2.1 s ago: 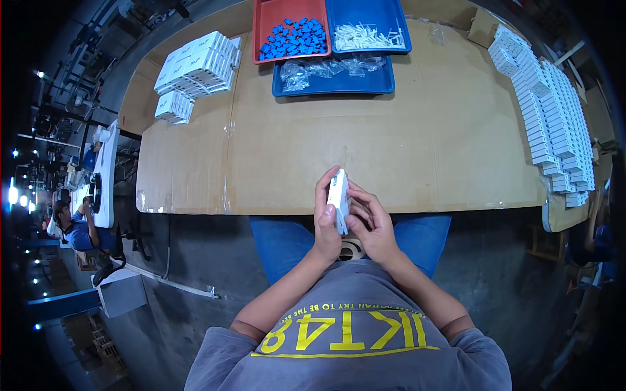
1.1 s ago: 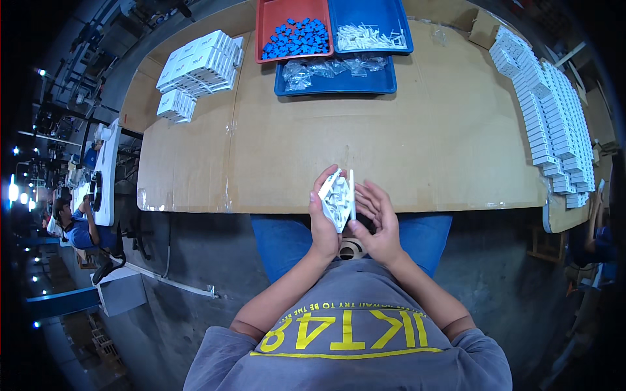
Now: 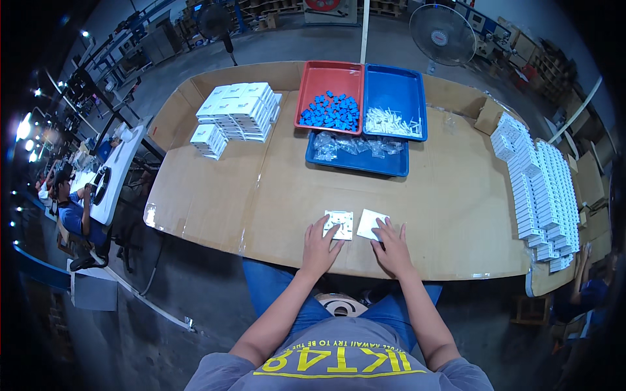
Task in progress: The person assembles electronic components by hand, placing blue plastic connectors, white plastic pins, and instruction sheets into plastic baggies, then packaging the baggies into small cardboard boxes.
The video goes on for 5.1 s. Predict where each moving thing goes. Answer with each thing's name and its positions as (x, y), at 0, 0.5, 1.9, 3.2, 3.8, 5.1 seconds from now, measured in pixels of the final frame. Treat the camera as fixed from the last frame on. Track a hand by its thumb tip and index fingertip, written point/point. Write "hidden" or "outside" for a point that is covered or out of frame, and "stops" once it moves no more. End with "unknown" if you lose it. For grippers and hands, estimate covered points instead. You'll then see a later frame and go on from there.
small clear plastic zip baggie: hidden (379, 156) (359, 237) (358, 257) (358, 267) (352, 262)
left hand: (342, 242)/(337, 226) (340, 240)/(332, 224) (351, 232)/(360, 228) (357, 245)/(368, 257) (355, 248)/(369, 257) (350, 244)/(365, 257)
right hand: (374, 243)/(375, 234) (380, 164)/(380, 163) (367, 245)/(368, 243) (362, 256)/(356, 257) (355, 249)/(341, 257) (368, 231)/(361, 243)

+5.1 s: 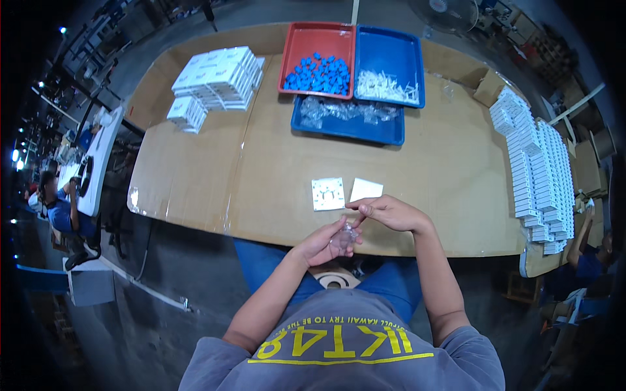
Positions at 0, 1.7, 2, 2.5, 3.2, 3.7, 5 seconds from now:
small clear plastic zip baggie: (344, 237) (333, 222) (335, 223) (360, 202) (363, 208) (352, 215) (350, 223)
small white plastic pin: hidden (405, 90) (406, 94) (366, 186) hidden hidden hidden
left hand: (341, 217)/(357, 231) (324, 206)/(344, 222) (326, 205)/(348, 210) (353, 184)/(372, 196) (359, 187)/(375, 196) (341, 198)/(365, 206) (343, 211)/(362, 219)
right hand: (361, 205)/(354, 216) (408, 91)/(406, 89) (407, 95)/(405, 92) (374, 189)/(371, 184) (359, 195)/(361, 205) (380, 169)/(376, 173) (419, 83)/(418, 81)

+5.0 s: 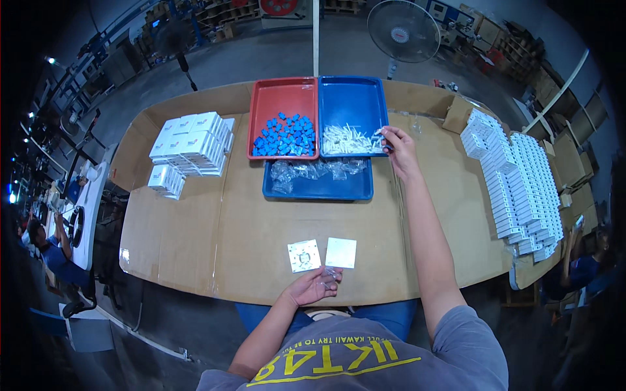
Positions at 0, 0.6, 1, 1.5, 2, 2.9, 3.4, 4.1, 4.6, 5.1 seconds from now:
small clear plastic zip baggie: (330, 276) (343, 265) (345, 268) (343, 269) (339, 271) (341, 270) (341, 274) stops
small white plastic pin: (379, 132) (353, 249) (343, 252) (339, 270) (336, 278) (337, 277) (336, 280) (336, 279) (337, 281) hidden
small white plastic pin: hidden hidden hidden hidden hidden (375, 139) (382, 117) (347, 262) (341, 265) hidden
left hand: (322, 266)/(341, 271) (332, 253)/(350, 258) (339, 255)/(353, 258) (337, 252)/(351, 255) (332, 258)/(350, 262) (334, 259)/(352, 263) (334, 262)/(353, 269) (334, 262)/(351, 267) (335, 264)/(349, 269) (334, 265)/(346, 269)
right hand: (384, 131)/(383, 129) (357, 248)/(357, 243) (351, 259)/(346, 256) (342, 260)/(340, 266) (360, 216)/(358, 218) (381, 139)/(378, 139) (385, 116)/(381, 112) (354, 262)/(352, 257) (347, 268)/(343, 269) (339, 266)/(339, 270)

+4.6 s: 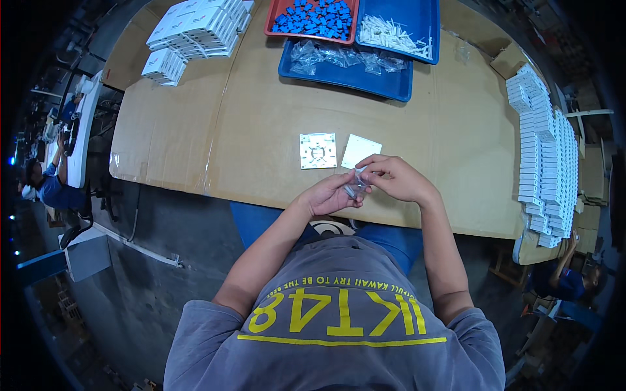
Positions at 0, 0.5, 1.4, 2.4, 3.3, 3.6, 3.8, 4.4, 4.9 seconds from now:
small clear plastic zip baggie: (355, 186) (353, 187) (355, 184) (356, 182) (350, 189) (348, 210) (349, 227) (346, 260) (345, 219)
small white plastic pin: hidden hidden (389, 40) (410, 111) (351, 188) hidden hidden hidden hidden
left hand: (351, 171)/(366, 180) (350, 172)/(363, 179) (351, 167)/(371, 176) (351, 167)/(371, 176) (350, 171)/(364, 180) (348, 191)/(364, 197) (351, 211)/(371, 217) (351, 243)/(366, 246) (346, 199)/(366, 207)
right hand: (365, 178)/(360, 179) (357, 173)/(354, 178) (390, 45)/(389, 37) (414, 115)/(415, 109) (363, 183)/(356, 180) (358, 201)/(351, 198) (361, 217)/(353, 210) (353, 253)/(345, 252) (368, 202)/(360, 196)

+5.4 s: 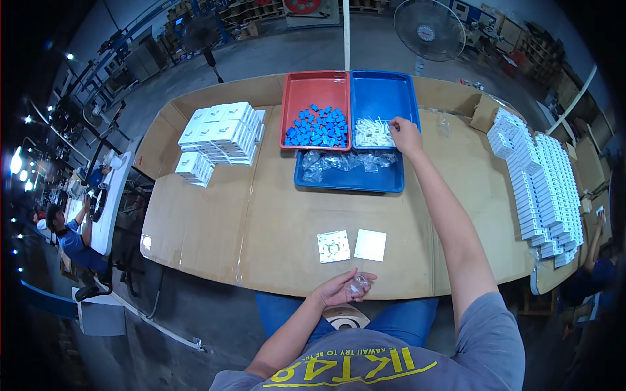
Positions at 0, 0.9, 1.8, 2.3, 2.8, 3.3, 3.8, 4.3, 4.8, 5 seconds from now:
small clear plastic zip baggie: (359, 284) (363, 281) (363, 278) (366, 282) (363, 283) (372, 277) (363, 275) stops
small white plastic pin: hidden (389, 85) (379, 265) (369, 278) hidden hidden hidden hidden hidden hidden
left hand: (354, 267)/(375, 277) (358, 265)/(376, 272) (358, 264)/(378, 272) (364, 266)/(377, 276) (362, 266)/(376, 275) (366, 276)/(375, 276) (355, 273)/(353, 267) stops
right hand: (392, 128)/(391, 124) (397, 84)/(394, 81) (388, 262)/(387, 259) (373, 273)/(373, 272) (370, 284)/(369, 280) (372, 277)/(377, 265) (373, 275)/(376, 262) (374, 273)/(375, 267) stops

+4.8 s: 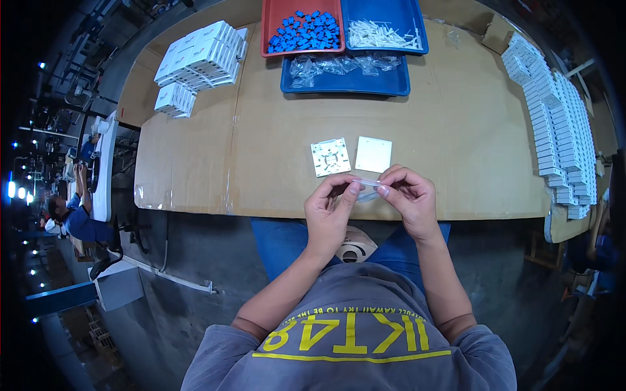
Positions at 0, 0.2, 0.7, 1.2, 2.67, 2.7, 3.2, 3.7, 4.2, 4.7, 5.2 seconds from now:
right hand: (380, 190)/(381, 184) (380, 190)/(381, 182) (375, 190)/(376, 182) (375, 194)/(376, 187) (374, 191)/(374, 183) (374, 191)/(375, 183) (381, 187)/(380, 185) (384, 190)/(379, 187) (379, 196)/(375, 175) (369, 199)/(367, 179) (371, 192)/(369, 176)

